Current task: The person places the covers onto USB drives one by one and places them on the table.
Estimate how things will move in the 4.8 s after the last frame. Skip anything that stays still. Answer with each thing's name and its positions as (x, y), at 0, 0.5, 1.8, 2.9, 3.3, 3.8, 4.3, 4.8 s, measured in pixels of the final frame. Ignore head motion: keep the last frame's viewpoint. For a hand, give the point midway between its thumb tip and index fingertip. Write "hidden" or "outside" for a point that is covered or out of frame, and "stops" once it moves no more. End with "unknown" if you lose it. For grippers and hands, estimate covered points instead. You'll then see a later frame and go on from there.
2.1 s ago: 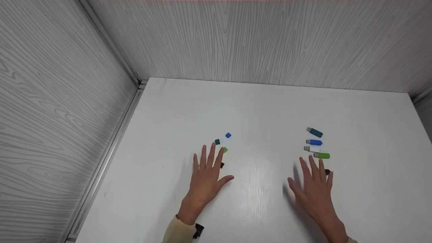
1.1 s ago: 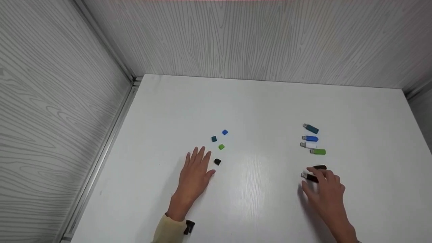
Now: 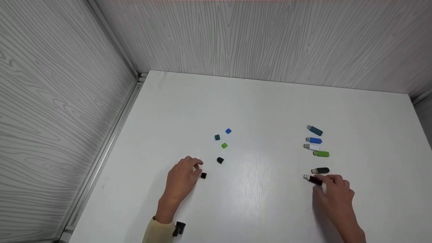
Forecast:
black rectangular USB drive: (313, 180) (313, 180) (305, 181) (272, 175) (270, 172) (268, 170) stops
black square USB cap: (203, 175) (203, 175) (220, 170) (247, 171) (252, 169) (257, 169) stops
left hand: (198, 164) (200, 172) (218, 168) (245, 169) (250, 167) (254, 167) stops
right hand: (313, 179) (313, 179) (304, 181) (272, 173) (271, 169) (268, 167) stops

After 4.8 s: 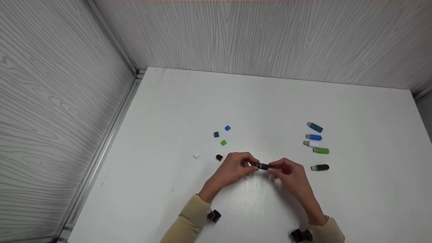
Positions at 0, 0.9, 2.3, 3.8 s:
left hand: (255, 163) (254, 162) (252, 161) (216, 154)
right hand: (266, 164) (265, 164) (266, 163) (307, 160)

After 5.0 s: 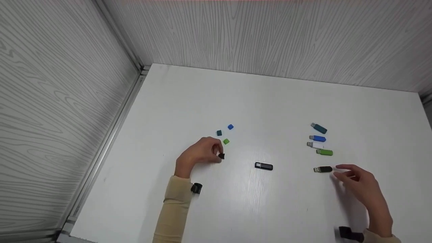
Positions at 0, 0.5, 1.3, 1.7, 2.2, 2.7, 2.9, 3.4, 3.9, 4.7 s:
black rounded USB drive: (323, 169) (323, 169) (323, 169) (322, 170) (313, 166) (297, 163) (294, 160) (285, 159) (281, 156) (273, 156)
black rounded USB cap: (221, 156) (224, 155) (232, 154) (232, 155) (235, 155) (240, 152) (242, 151) (248, 153) (252, 153) (261, 154)
left hand: (218, 154) (222, 153) (228, 153) (229, 154) (232, 153) (236, 149) (239, 149) (244, 150) (249, 151) (257, 152)
right hand: (331, 166) (329, 165) (322, 167) (322, 168) (311, 164) (298, 162) (294, 159) (286, 157) (281, 155) (274, 154)

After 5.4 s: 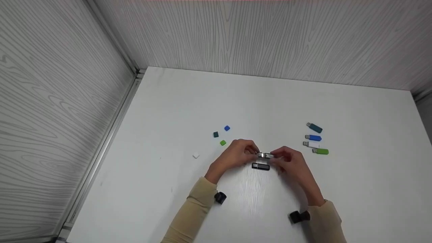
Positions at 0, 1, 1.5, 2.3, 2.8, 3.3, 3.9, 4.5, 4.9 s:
left hand: (256, 152) (255, 151) (254, 151) (252, 152) (252, 150) (238, 144) (224, 140) stops
right hand: (268, 153) (265, 152) (266, 153) (265, 154) (265, 153) (278, 151) (295, 151) (309, 150) (313, 149)

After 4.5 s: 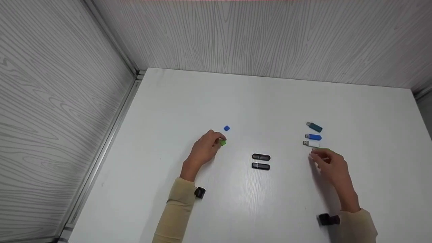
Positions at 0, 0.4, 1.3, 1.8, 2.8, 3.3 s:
lime green USB drive: hidden hidden (321, 150) (322, 152) (309, 151) (297, 149)
lime green USB cap: (223, 142) (223, 143) (223, 144) (222, 142) (227, 142) (233, 142)
left hand: (220, 139) (221, 140) (221, 141) (220, 140) (225, 140) (230, 139)
right hand: (309, 149) (313, 149) (322, 147) (321, 150) (309, 149) (299, 148)

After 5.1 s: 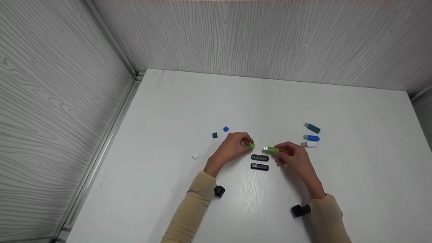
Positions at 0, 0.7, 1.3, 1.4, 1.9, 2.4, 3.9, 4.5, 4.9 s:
right hand: (273, 147) (269, 146) (266, 146) stops

